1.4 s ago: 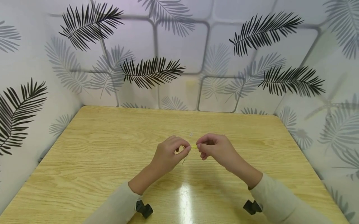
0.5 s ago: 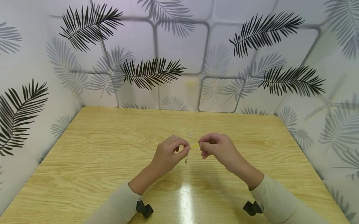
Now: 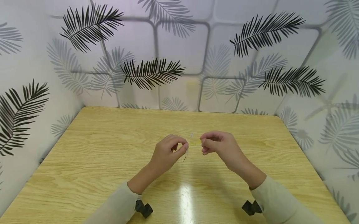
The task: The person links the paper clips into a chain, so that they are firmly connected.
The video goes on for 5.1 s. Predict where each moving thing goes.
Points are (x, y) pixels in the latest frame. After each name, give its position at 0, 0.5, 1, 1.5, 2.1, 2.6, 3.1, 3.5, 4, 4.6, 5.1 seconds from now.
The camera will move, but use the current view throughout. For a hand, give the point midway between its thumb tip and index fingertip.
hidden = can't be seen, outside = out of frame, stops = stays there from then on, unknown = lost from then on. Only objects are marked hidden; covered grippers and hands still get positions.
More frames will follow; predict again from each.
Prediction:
paper clip chain: (186, 153) (193, 149) (190, 152) stops
white paper clip: hidden hidden hidden (204, 146) (204, 147) (204, 146) (205, 147) (205, 147) (204, 138) (202, 139) (201, 141)

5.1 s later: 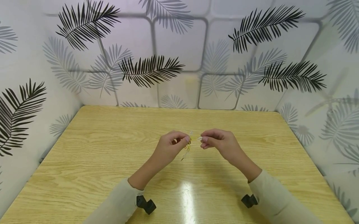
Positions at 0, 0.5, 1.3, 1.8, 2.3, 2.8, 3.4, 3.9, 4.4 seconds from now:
paper clip chain: (187, 148) (188, 148) (190, 150) (190, 150) (190, 150) (190, 151) (188, 153) (186, 155) (185, 157)
white paper clip: (200, 138) (200, 138) (201, 138) (202, 135) (202, 138) (199, 141) (197, 143) stops

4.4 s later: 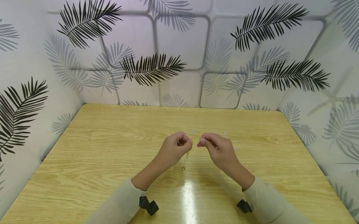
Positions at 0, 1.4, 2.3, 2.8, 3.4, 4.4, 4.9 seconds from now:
paper clip chain: (187, 156) (196, 143) (191, 149) (190, 148) (190, 148) (193, 146) (190, 149)
white paper clip: (196, 144) (198, 134) (200, 132) (199, 131) (199, 132) (198, 132) (197, 135)
orange paper clip: hidden hidden (215, 137) (213, 135) (213, 135) (205, 130) (202, 134)
left hand: (191, 142) (195, 133) stops
right hand: (199, 140) (202, 132) (213, 128) (211, 132) (211, 134) (206, 127) (204, 131)

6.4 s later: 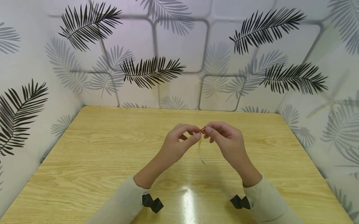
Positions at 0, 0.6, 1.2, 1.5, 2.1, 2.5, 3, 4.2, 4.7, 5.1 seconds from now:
paper clip chain: (200, 144) (194, 145) (194, 146) (190, 151) (191, 150) (194, 147) (192, 149) (189, 154) (203, 147) (205, 149)
orange paper clip: (203, 130) (201, 129) (201, 130) (201, 130) (203, 131) (202, 131) (202, 131) (202, 135) (206, 135) (207, 137)
white paper clip: (234, 151) (234, 151) (234, 151) (234, 152) (232, 147) (220, 140) (203, 136) (210, 131) (212, 129) (212, 129)
right hand: (205, 128) (224, 130) (229, 145) (229, 147) (227, 144) (217, 137) (204, 134) (211, 129) stops

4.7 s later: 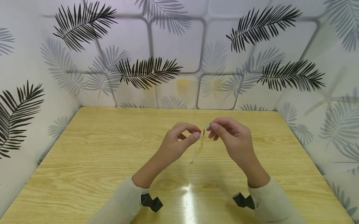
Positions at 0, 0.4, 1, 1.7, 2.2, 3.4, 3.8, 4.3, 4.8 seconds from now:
paper clip chain: (201, 146) (203, 147) (197, 148) (194, 149) (194, 149) (194, 148) (193, 150) stops
orange paper clip: (204, 133) (204, 135) (198, 135) (197, 136) (196, 137) (197, 138) (195, 139) stops
white paper clip: (207, 127) (207, 127) (203, 127) (202, 126) (202, 127) (201, 128) stops
white paper clip: (222, 133) (222, 133) (222, 133) (222, 133) (222, 134) (206, 128) stops
right hand: (210, 126) (210, 126) (218, 119) (220, 128) (219, 131) (208, 125) (206, 125) stops

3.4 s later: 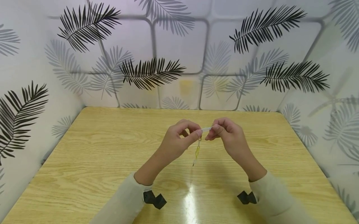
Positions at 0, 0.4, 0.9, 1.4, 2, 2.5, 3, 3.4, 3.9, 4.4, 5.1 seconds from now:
paper clip chain: (197, 149) (197, 152) (196, 151) (194, 153) (198, 152) (205, 154) (194, 156) (192, 156) (178, 156) (173, 156) (175, 157)
orange paper clip: (200, 139) (198, 140) (198, 141) (197, 142) (200, 140) (204, 143) (196, 149) (191, 149) (176, 143) (171, 143) (173, 145)
white paper clip: (209, 129) (208, 129) (208, 130) (208, 131) (213, 128) (213, 132) (200, 135) (196, 135) (179, 133) stops
left hand: (200, 131) (200, 131) (200, 131) (199, 132) (202, 131) (205, 135) (197, 136) (193, 135) (180, 132) stops
right hand: (211, 126) (209, 126) (210, 129) (210, 128) (216, 126) (213, 129) (200, 133) (198, 132) (195, 133) (187, 141) (188, 145)

